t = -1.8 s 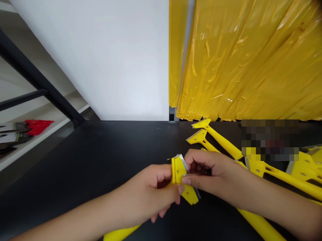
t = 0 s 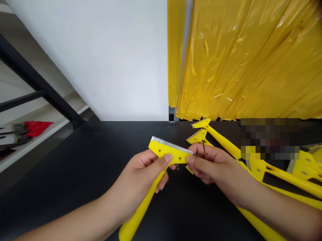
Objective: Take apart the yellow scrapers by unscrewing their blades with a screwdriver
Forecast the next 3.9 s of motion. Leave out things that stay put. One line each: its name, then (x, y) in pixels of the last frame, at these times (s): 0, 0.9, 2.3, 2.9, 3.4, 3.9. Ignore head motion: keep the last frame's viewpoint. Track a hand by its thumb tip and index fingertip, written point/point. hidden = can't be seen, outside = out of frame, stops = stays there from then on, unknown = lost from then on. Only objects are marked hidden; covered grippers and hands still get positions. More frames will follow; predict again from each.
yellow scraper: (152, 189) (146, 183) (145, 185) (145, 182) stops
yellow blade clamp plate: (170, 153) (162, 147) (158, 147) (155, 144) stops
small screwdriver: (206, 155) (200, 162) (210, 140) (210, 150) (207, 158) (207, 158)
left hand: (173, 152)/(173, 168) (166, 148)/(165, 169) (165, 146)/(161, 168) (161, 143)/(161, 165) stops
right hand: (183, 154)/(190, 167) (184, 166)/(187, 172) (198, 143)/(193, 144) (200, 143)/(210, 153) (193, 154)/(208, 164) (195, 154)/(209, 164)

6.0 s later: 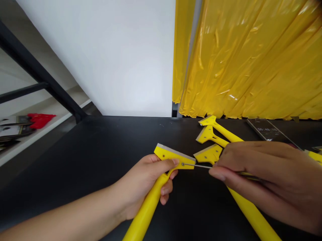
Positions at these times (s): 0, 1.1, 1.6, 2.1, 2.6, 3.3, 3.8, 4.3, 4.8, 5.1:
yellow scraper: (156, 191) (147, 183) (147, 182) (146, 182) (146, 182) (146, 181) (145, 179) (144, 155) (146, 154) (148, 154)
yellow blade clamp plate: (174, 159) (164, 144) (162, 143) (162, 142) (162, 142) (161, 142) (162, 142) hidden hidden hidden
small screwdriver: hidden (205, 159) (204, 156) (202, 157) (202, 158) (201, 157) (203, 163) (199, 146) (191, 177) (191, 172)
left hand: (182, 159)/(176, 176) (174, 152)/(163, 171) (172, 151)/(162, 170) (171, 150)/(162, 169) (172, 150)/(163, 168) (171, 148)/(161, 165) (171, 150)/(157, 171) (157, 129)/(157, 134) (160, 129)/(161, 134) (163, 131)/(163, 139)

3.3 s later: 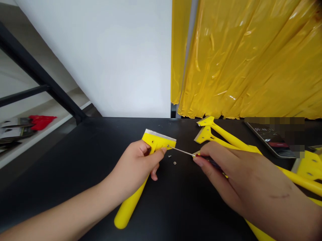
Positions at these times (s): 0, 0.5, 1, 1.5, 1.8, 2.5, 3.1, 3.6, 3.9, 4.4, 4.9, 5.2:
yellow scraper: (144, 180) (143, 178) (142, 155) (144, 154) (146, 154) (162, 191) (161, 181) (146, 153) (143, 147) stops
small screwdriver: (197, 157) (199, 162) (195, 146) (189, 177) (189, 172) (202, 149) (207, 148) (206, 139) (194, 139) (193, 160) (190, 162) (197, 163)
left hand: (169, 148)/(159, 165) (168, 150)/(155, 171) (155, 129)/(155, 135) (158, 130)/(159, 134) (160, 131)/(160, 139) (188, 170)/(187, 182) (183, 162)/(183, 153) (159, 130)/(157, 133) (153, 125)/(149, 129) stops
right hand: (199, 162)/(206, 167) (200, 165)/(208, 176) (202, 158)/(185, 138) (188, 171)/(178, 170) (184, 174)/(187, 170) (186, 152)/(190, 162) (192, 151)/(186, 158) (197, 138)/(185, 137) (202, 148)/(190, 139) (194, 165)/(190, 163) (188, 166)/(183, 165) (196, 164)/(191, 166)

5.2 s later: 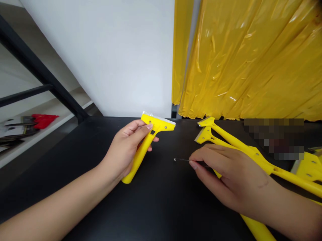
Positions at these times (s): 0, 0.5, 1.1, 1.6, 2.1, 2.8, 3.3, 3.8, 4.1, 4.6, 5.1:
yellow scraper: (145, 146) (145, 146) (145, 146) (150, 168) (160, 190) (160, 189) (154, 182) (151, 174) (151, 171) stops
small screwdriver: (197, 162) (201, 164) (202, 164) (213, 155) (217, 156) (216, 159) (204, 160) (199, 153) (196, 151) stops
small silver screw: (175, 159) (177, 162) (178, 164) (179, 157) (177, 159) (177, 160) (171, 149) (165, 142) (164, 139) stops
left hand: (155, 124)/(152, 129) (155, 125)/(152, 129) (157, 125)/(153, 130) (166, 145)/(166, 146) (181, 164)/(183, 168) (182, 164)/(181, 169) (177, 153)/(167, 156) (172, 146)/(163, 149) (171, 144)/(161, 147) stops
right hand: (196, 164)/(191, 166) (198, 163)/(194, 166) (198, 162)/(196, 167) (211, 155)/(209, 161) (211, 157)/(206, 161) (210, 158)/(211, 165) (207, 166)/(209, 169) (203, 160)/(205, 162) (201, 159)/(201, 159) (198, 156)/(199, 156) (197, 156)/(199, 155)

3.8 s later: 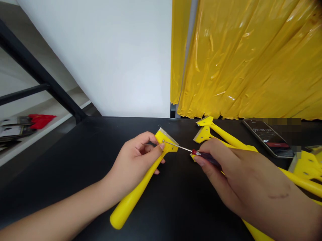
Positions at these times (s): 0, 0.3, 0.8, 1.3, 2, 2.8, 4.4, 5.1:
yellow scraper: (149, 174) (149, 171) (148, 169) (148, 169) (148, 169) (144, 171) (163, 169) (157, 172)
small screwdriver: (197, 153) (194, 150) (193, 148) (193, 148) (192, 149) (191, 154) (245, 189) (235, 187)
small silver screw: (163, 141) (162, 139) (161, 138) (162, 138) (161, 138) (159, 136) hidden hidden
yellow scraper: (250, 228) (250, 228) (250, 228) (250, 228) (250, 228) (250, 228) (250, 228) (246, 199)
left hand: (170, 145)/(161, 149) (169, 144)/(160, 147) (168, 143)/(159, 145) (169, 143)/(160, 146) (167, 143)/(160, 145) (161, 143)/(161, 144) (164, 140)/(160, 144) (163, 140)/(160, 146)
right hand: (201, 159)/(203, 161) (199, 159)/(199, 158) (196, 155)/(197, 155) (195, 155)/(197, 154) (193, 154)/(192, 155) (192, 148)/(189, 170) (234, 189)/(235, 175) (232, 181)/(240, 186)

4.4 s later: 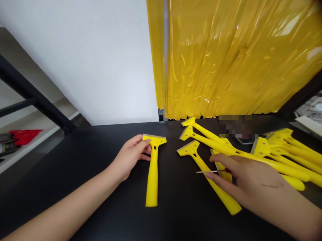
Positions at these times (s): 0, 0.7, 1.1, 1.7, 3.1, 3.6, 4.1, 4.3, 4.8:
yellow scraper: (153, 166) (148, 169) (149, 168) (149, 169) (147, 169) (146, 169) (148, 165) (147, 163) (149, 161)
small screwdriver: (217, 171) (212, 172) (219, 149) (228, 122) hidden hidden (188, 115) (182, 125) (179, 129)
yellow scraper: (208, 173) (215, 176) hidden hidden hidden hidden hidden hidden hidden
left hand: (153, 141)/(150, 145) (152, 141)/(150, 146) (152, 141)/(150, 147) (154, 141)/(152, 147) (157, 145)/(155, 148) (161, 147)/(159, 150) (159, 144)/(162, 150) (159, 143)/(163, 153) (160, 144)/(162, 157)
right hand: (209, 172)/(211, 162) (209, 167)/(216, 170) unknown

